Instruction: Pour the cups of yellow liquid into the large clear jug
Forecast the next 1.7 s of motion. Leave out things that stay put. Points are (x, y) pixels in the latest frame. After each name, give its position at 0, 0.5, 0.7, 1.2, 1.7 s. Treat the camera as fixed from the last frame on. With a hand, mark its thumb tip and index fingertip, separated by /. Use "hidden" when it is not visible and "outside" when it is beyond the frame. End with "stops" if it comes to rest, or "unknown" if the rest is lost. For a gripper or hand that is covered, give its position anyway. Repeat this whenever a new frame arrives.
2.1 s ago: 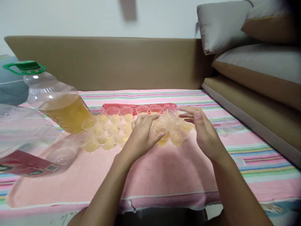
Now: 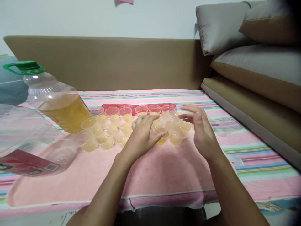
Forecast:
clear plastic cup: (166, 122) (166, 121) (167, 121) (169, 125) (174, 129)
left hand: (164, 133)/(161, 118) (164, 134)/(161, 119) (164, 133)/(162, 119) (161, 133)/(163, 117) (157, 130)/(173, 116)
right hand: (196, 113)/(180, 108) (193, 114)/(178, 109) (186, 116)/(178, 109) (176, 131)/(180, 106) (170, 133)/(170, 121)

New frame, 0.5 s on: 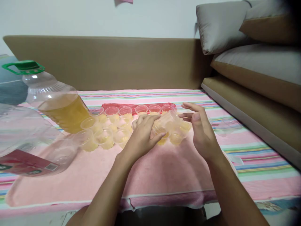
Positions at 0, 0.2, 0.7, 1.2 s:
clear plastic cup: (166, 121) (167, 121) (169, 124) (174, 129)
left hand: (164, 133)/(161, 119) (164, 133)/(162, 118) (161, 133)/(163, 116) (157, 129)/(173, 115)
right hand: (193, 114)/(178, 108) (186, 116)/(178, 108) (176, 131)/(180, 106) (170, 133)/(170, 120)

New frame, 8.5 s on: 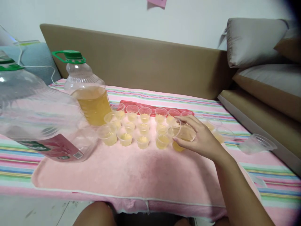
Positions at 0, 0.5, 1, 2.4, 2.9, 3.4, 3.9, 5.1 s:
clear plastic cup: (181, 131) (178, 133) (174, 133) (173, 126) stops
right hand: (175, 138)/(173, 119) (174, 140)/(169, 122) (172, 139)/(166, 120) (183, 125)/(187, 115) (175, 128)/(181, 117) (201, 121)/(183, 120) (206, 125)/(185, 118) (198, 125)/(185, 122)

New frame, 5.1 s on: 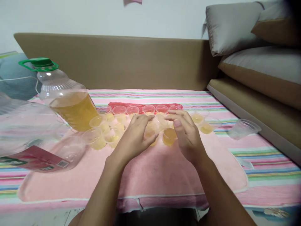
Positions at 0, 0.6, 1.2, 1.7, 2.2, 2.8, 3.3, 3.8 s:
clear plastic cup: (156, 125) (156, 125) (156, 124) (156, 125) (158, 127) (164, 112) (159, 108) (182, 120)
left hand: (155, 133)/(154, 119) (155, 133)/(154, 119) (155, 133)/(153, 119) (154, 132)/(155, 118) (152, 132)/(157, 116) (148, 116)/(133, 103) (161, 115)/(144, 111) (178, 131)/(157, 113)
right hand: (174, 120)/(164, 118) (178, 120)/(164, 117) (179, 120)/(165, 114) (162, 129)/(168, 109) (163, 134)/(162, 119) (172, 119)/(174, 115) (165, 121)/(169, 117) (189, 122)/(192, 102)

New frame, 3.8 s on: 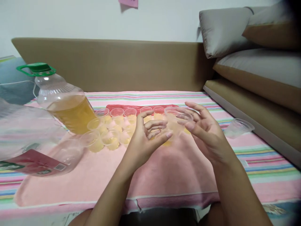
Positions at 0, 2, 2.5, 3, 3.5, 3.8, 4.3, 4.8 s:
clear plastic cup: (177, 121) (244, 125) (245, 125) (257, 129) stops
clear plastic cup: (127, 139) (127, 139) (127, 139) (127, 139) (128, 139) (128, 138) (127, 145) (135, 141)
right hand: (182, 124)/(186, 103) (237, 124)/(260, 116) (245, 123)/(267, 119) (239, 111)/(264, 105) (226, 106)/(219, 109) (230, 106)/(217, 110) (203, 116)/(195, 118) (138, 168)/(148, 127)

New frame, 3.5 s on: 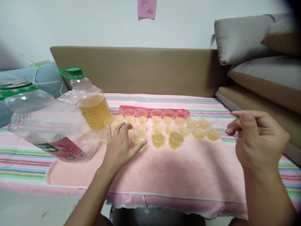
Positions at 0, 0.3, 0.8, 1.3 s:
clear plastic cup: (139, 137) (138, 137) (137, 143) (146, 139)
left hand: (144, 142)/(133, 130) (143, 140)/(138, 127) (143, 143)/(137, 128) (153, 143)/(142, 116)
right hand: (240, 112)/(233, 115) (244, 112)/(230, 115) (215, 120)/(207, 121) (150, 161)/(161, 127)

